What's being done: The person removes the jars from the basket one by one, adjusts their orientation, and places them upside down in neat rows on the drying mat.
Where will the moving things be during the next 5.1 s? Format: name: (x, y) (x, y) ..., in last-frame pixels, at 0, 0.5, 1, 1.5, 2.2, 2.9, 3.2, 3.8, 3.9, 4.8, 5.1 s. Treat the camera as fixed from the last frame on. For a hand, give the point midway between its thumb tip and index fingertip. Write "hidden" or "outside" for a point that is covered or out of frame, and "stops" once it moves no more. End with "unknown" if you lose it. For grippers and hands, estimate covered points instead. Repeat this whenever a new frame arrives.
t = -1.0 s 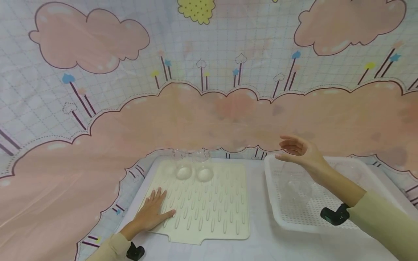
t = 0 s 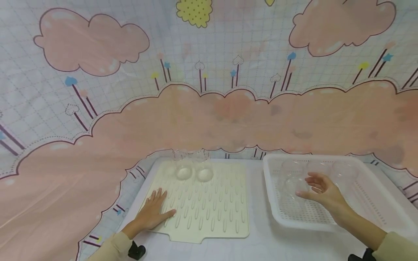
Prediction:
clear plastic jar: (295, 192) (295, 192) (294, 195) (294, 194) (306, 191) (315, 188) (318, 186) (319, 180) (318, 178) (312, 168) (308, 163)
right hand: (298, 182) (295, 190) (290, 192) (289, 193) (300, 187) (309, 181) (311, 177) (313, 171) (312, 170) (309, 161) (304, 157)

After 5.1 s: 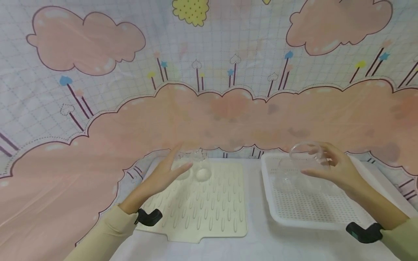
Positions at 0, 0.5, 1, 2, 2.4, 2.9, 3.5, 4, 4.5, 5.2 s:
clear plastic jar: (305, 162) (294, 158) (282, 158) (270, 159) (271, 158) (271, 156) (271, 156) (271, 155) (270, 156) (268, 150)
left hand: (183, 151) (216, 144) (243, 148) (258, 157) (256, 154) (253, 151) (253, 149) (252, 149) (250, 149) (235, 144)
right hand: (302, 156) (287, 151) (271, 153) (256, 162) (271, 147) (289, 141) (287, 149) (283, 147) (279, 146) (277, 140)

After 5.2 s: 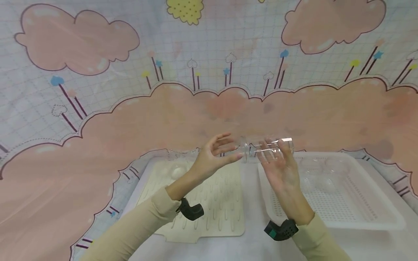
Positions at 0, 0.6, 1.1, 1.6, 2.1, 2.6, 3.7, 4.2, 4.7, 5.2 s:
clear plastic jar: (265, 149) (258, 143) (245, 145) (238, 150) (233, 154) (228, 161) (221, 165) stops
left hand: (231, 144) (206, 143) (183, 152) (168, 164) (159, 180) (156, 190) unknown
right hand: (273, 139) (263, 132) (250, 134) (240, 137) (234, 141) (226, 147) (216, 157) (213, 158) (213, 154) (224, 141)

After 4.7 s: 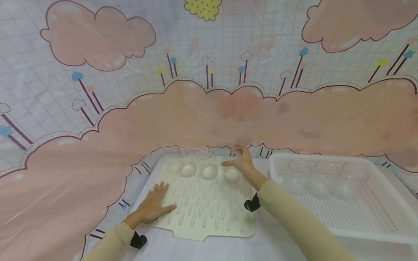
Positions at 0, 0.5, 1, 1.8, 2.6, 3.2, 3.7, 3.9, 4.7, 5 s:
right hand: (224, 153) (236, 141) (255, 133) (305, 128) (345, 141) (347, 156) (344, 163) (343, 166) (341, 176) (340, 178)

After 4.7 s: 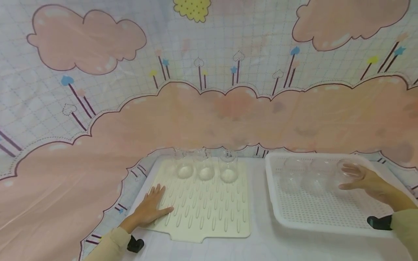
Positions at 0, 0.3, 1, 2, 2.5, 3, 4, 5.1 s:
clear plastic jar: (344, 178) (343, 178) (348, 176) (362, 175) hidden hidden (335, 167) (285, 181)
right hand: (337, 174) (336, 176) (340, 173) (352, 158) unknown

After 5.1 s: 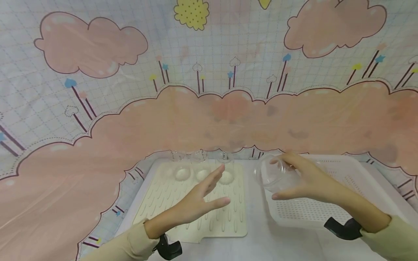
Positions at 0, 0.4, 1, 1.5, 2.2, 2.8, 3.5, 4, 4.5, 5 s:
clear plastic jar: (280, 176) (264, 186) (253, 198) (251, 201) (251, 197) (251, 187) (250, 184) (249, 183) (248, 182) (247, 177)
left hand: (222, 180) (230, 181) (234, 189) (236, 195) (233, 192) (227, 182) (226, 180) (225, 180) (223, 179) (210, 173)
right hand: (267, 180) (253, 190) (242, 201) (240, 204) (241, 198) (260, 172) (254, 175) (252, 176) (251, 175) (251, 169)

